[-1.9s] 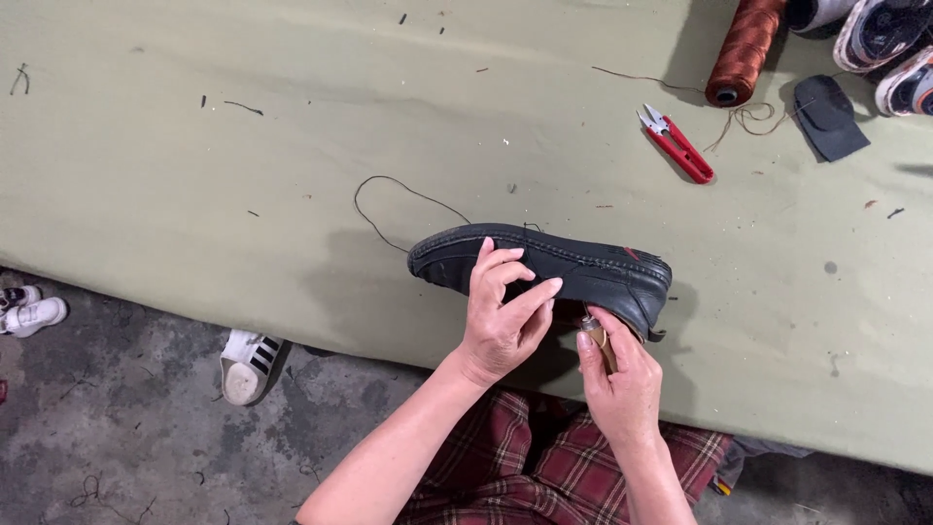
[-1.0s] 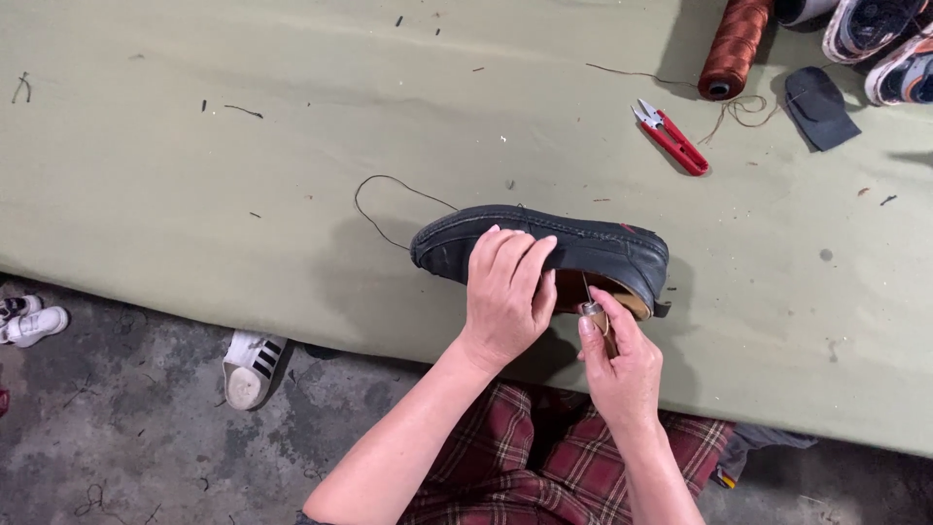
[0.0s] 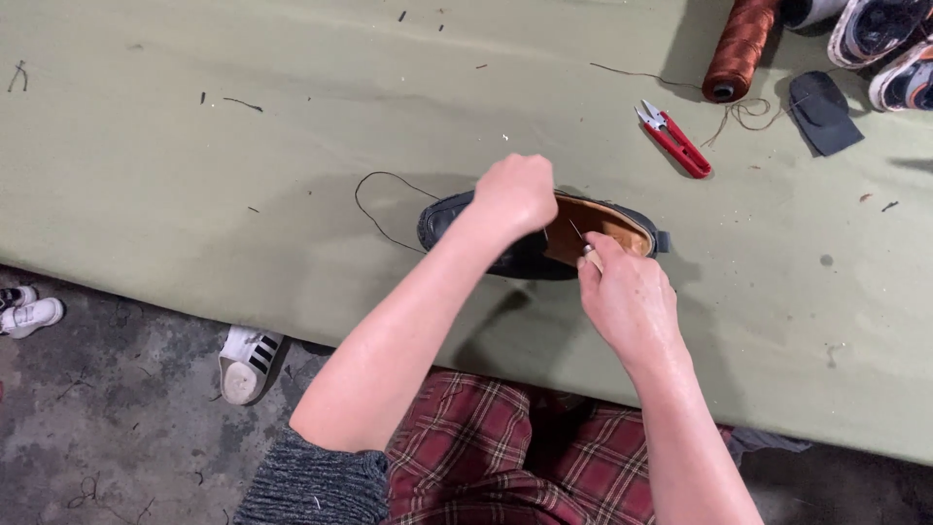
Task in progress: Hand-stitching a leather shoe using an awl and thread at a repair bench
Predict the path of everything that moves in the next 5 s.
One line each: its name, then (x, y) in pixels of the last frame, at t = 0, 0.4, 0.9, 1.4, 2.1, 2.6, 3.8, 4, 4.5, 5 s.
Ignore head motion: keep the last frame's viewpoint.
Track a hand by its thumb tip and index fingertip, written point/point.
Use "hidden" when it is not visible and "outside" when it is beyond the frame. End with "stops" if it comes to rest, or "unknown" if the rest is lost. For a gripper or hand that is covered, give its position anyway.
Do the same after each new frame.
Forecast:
left hand: (533, 194)/(534, 205) (530, 200)/(533, 189) (552, 256)/(509, 200) (523, 239)/(518, 193) (536, 207)/(538, 193) (546, 189)/(551, 185) (543, 189)/(547, 183) (544, 190)/(549, 183) stops

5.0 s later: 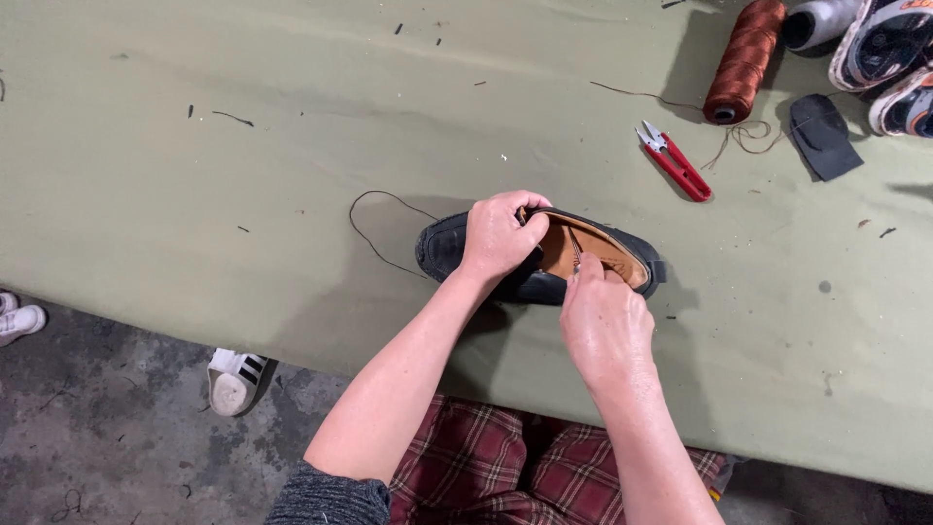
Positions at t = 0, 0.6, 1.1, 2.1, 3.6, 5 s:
black leather loafer: (539, 255) (542, 254) (538, 250) (539, 247) (569, 295) (594, 309)
wooden-handled awl: (580, 271) (568, 255) (567, 261) hidden (567, 342) hidden
left hand: (544, 220)/(547, 208) (545, 223)/(548, 219) (542, 225)/(548, 225) (537, 221)/(544, 223) (530, 295)/(535, 288) (538, 305)/(543, 281)
right hand: (578, 282)/(587, 266) (581, 272)/(586, 262) (563, 270)/(576, 249) (571, 260)/(574, 243) (557, 345)/(576, 330) (577, 337)/(582, 325)

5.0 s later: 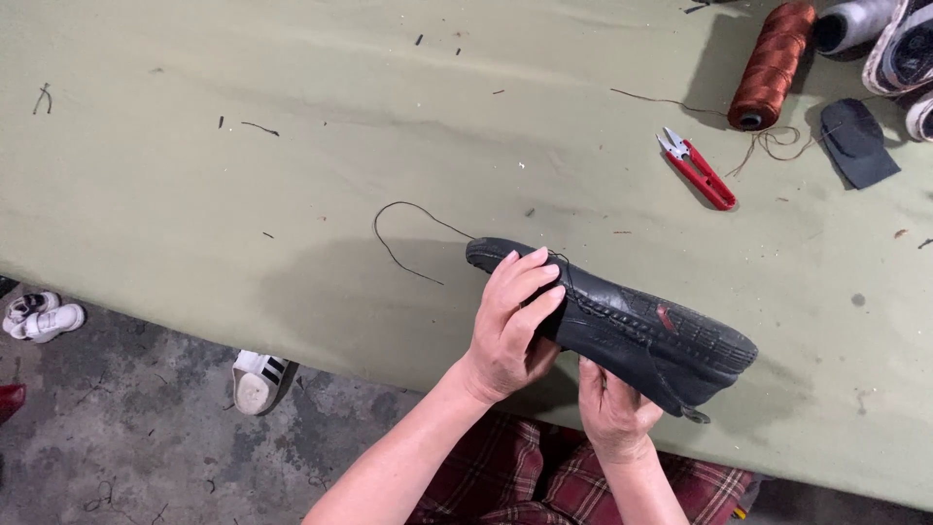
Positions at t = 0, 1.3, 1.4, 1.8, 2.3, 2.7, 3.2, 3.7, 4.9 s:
black leather loafer: (612, 321) (590, 277) (595, 279) (577, 271) (568, 269) stops
wooden-handled awl: hidden (619, 331) (626, 327) (622, 288) (606, 278) (608, 276) (627, 274) stops
left hand: (554, 316)/(559, 292) (568, 262)/(586, 251) (572, 259)/(589, 246) (576, 238)/(587, 231) (580, 226)/(588, 224) (582, 230)/(588, 222) (576, 231)/(586, 228) (571, 230)/(586, 234) (570, 251)/(582, 241)
right hand: (595, 348)/(600, 336) (606, 333)/(618, 297) (614, 330)/(623, 294) (617, 292)/(613, 265) (604, 300)/(606, 272) (602, 310)/(607, 279) (633, 281)/(632, 290) (646, 265)/(649, 294) (656, 283)/(631, 270)

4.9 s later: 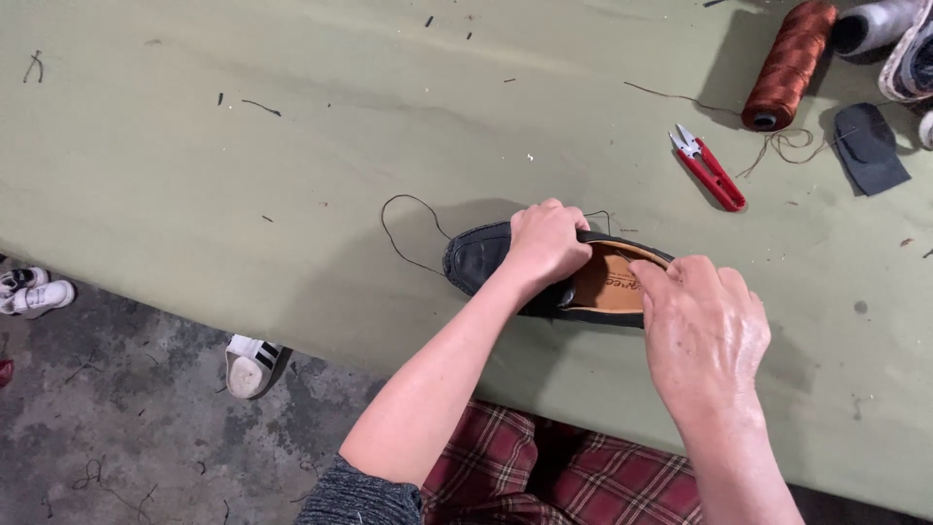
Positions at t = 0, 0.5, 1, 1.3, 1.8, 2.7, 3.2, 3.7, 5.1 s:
wooden-handled awl: (639, 271) (639, 285) (636, 287) (627, 283) (649, 280) (632, 283) (626, 284) (630, 277) (621, 295)
right hand: (663, 285)/(638, 272) (641, 304)/(653, 280) (657, 282)/(644, 285) (631, 301)/(640, 280) (659, 277)/(660, 282) (641, 304)/(626, 299) (646, 306)/(626, 309) (638, 288)/(651, 279) (626, 318)/(632, 291)

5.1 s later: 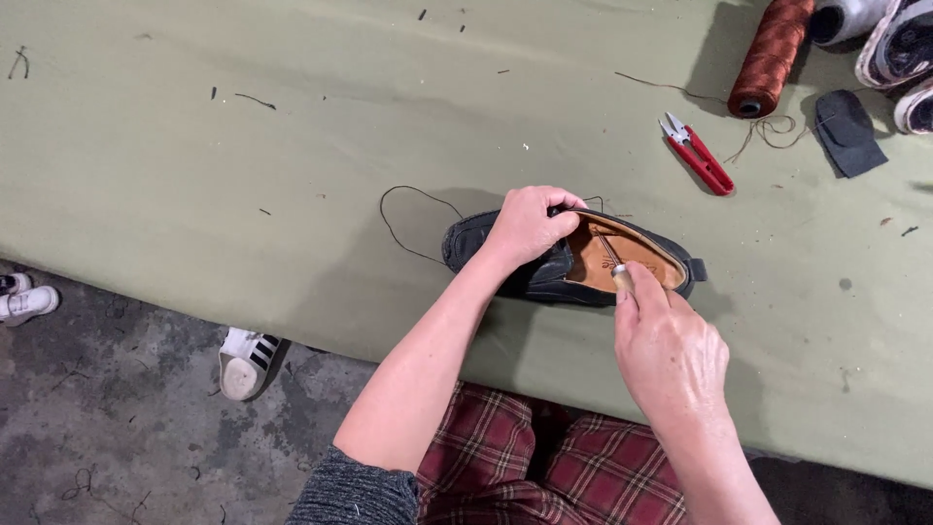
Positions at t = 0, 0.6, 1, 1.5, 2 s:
black leather loafer: (570, 257) (570, 257) (568, 263) (573, 276) (572, 277)
wooden-handled awl: (622, 277) (621, 274) (610, 284) (603, 329) (605, 333)
left hand: (577, 223)/(586, 211) (576, 224)/(586, 211) (571, 232)/(585, 221) (571, 269)/(586, 265) (575, 273)/(589, 264)
right hand: (628, 298)/(633, 273) (624, 292)/(632, 267) (613, 306)/(627, 278) (590, 346)/(618, 319) (589, 341)/(613, 314)

